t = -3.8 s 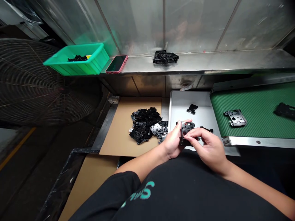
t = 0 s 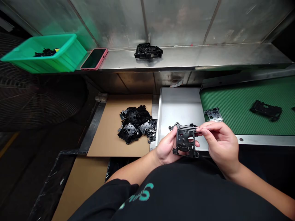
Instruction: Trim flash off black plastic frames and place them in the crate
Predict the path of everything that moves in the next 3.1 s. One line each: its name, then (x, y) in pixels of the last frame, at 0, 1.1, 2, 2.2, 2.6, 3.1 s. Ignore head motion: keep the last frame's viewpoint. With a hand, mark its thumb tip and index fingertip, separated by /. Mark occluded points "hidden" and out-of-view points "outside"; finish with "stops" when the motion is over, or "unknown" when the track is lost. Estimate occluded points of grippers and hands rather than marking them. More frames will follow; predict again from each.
small trimming knife: (198, 132) (193, 139) (164, 135) (163, 138) (170, 141) (171, 150)
black plastic frame: (186, 141) (122, 118) hidden hidden hidden hidden
left hand: (177, 124)/(198, 134) (128, 116)/(125, 112) (135, 138)/(130, 130) (139, 145)/(137, 138) (138, 143)/(138, 136) (162, 149)/(159, 144)
right hand: (202, 131)/(204, 132) (198, 137)/(199, 138) (160, 135)/(161, 132) (161, 138)/(161, 135) (168, 143)/(167, 143) (166, 151)/(166, 151)

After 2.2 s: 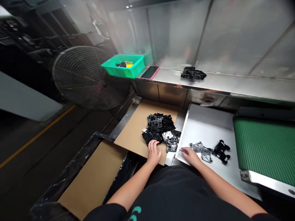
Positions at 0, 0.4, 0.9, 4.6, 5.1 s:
small trimming knife: (182, 151) (191, 156) (191, 165) hidden hidden
left hand: (159, 149)/(159, 142) (158, 146)/(159, 140) (179, 162)/(176, 156) unknown
right hand: (180, 150)/(180, 147) (188, 157)/(186, 157) (186, 164)/(185, 165) unknown

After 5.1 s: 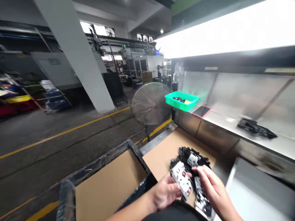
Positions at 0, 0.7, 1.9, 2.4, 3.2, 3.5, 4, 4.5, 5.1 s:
small trimming knife: hidden (189, 174) (188, 182) (187, 184) (209, 197) (218, 199) (239, 210) outside outside
black plastic frame: (182, 180) (181, 175) (182, 175) (180, 177) (189, 183) (195, 181) (212, 205) (233, 218) outside
left hand: (181, 189)/(187, 175) (181, 186)/(176, 158) (182, 188)/(176, 158) (181, 192)/(176, 160) (183, 189)/(183, 162) (198, 214)/(185, 161) outside/(204, 177) outside/(220, 185) outside/(244, 204)

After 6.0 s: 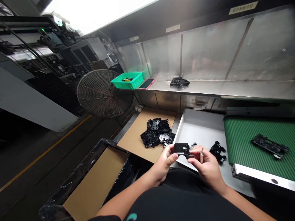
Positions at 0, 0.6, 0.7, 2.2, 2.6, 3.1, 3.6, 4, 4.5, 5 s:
small trimming knife: (201, 157) (203, 160) (205, 161) (202, 139) (190, 134) (190, 141) (194, 146) (194, 146) (195, 144) (197, 145)
black plastic frame: (182, 149) (181, 151) (181, 152) (178, 146) (174, 144) (168, 139) (169, 141) (172, 141) (175, 144) (177, 144)
left hand: (177, 155)/(180, 146) (181, 175)/(173, 134) (182, 178)/(172, 135) (174, 171)/(168, 132) (170, 175)/(167, 130) (168, 171)/(158, 125) (168, 171)/(159, 127) (169, 153)/(166, 134) (168, 142)/(173, 144) (171, 146)/(175, 143)
right hand: (187, 159)/(191, 155) (189, 163)/(191, 156) (190, 165)/(192, 156) (191, 141)/(190, 143) (182, 146)/(177, 129) (178, 155)/(175, 136) (179, 158)/(178, 142) (179, 154)/(180, 144) (180, 150)/(183, 146) (183, 152)/(186, 146)

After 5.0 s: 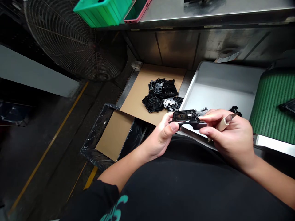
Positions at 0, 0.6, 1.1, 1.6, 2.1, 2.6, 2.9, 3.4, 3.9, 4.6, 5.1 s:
small trimming knife: (224, 123) (229, 129) (231, 135) (204, 145) (188, 129) (136, 110) (119, 104) (120, 121) (130, 122) (162, 85) (143, 95)
black plastic frame: (187, 118) (187, 120) (188, 124) (186, 125) (168, 121) (131, 116) (118, 111) (122, 120) (134, 124) (128, 122) (129, 122)
black plastic frame: (159, 87) (159, 87) (159, 87) (159, 87) (159, 87) (159, 87) (159, 87) (159, 87) (159, 87) (159, 88) (137, 96)
left hand: (178, 124)/(183, 114) (186, 148)/(179, 107) (188, 167)/(170, 101) (190, 177)/(170, 106) (164, 168)/(147, 101) (123, 151)/(100, 99) (111, 133)/(92, 98) (117, 120)/(120, 116) (133, 121)/(132, 121) (128, 118)/(128, 118) (128, 111)/(138, 110)
right hand: (196, 129)/(202, 122) (200, 138)/(203, 127) (204, 144)/(206, 131) (187, 146)/(180, 126) (169, 132)/(165, 118) (131, 117)/(129, 117) (116, 111)/(114, 112) (115, 123)/(118, 121) (126, 124)/(129, 125) (157, 88)/(163, 81) (141, 95)/(140, 94)

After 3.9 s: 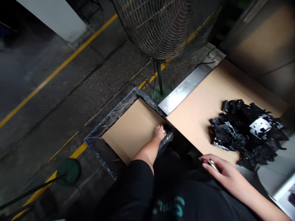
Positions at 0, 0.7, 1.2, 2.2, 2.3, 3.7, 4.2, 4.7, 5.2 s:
small trimming knife: (212, 165) (279, 126) outside hidden hidden outside outside hidden hidden
black plastic frame: (260, 126) (261, 123) (284, 155) outside outside outside outside outside outside
left hand: (168, 128)/(165, 125) (168, 125)/(165, 123) (240, 164)/(233, 154) unknown
right hand: (203, 165)/(200, 162) (265, 124)/(279, 118) outside unknown

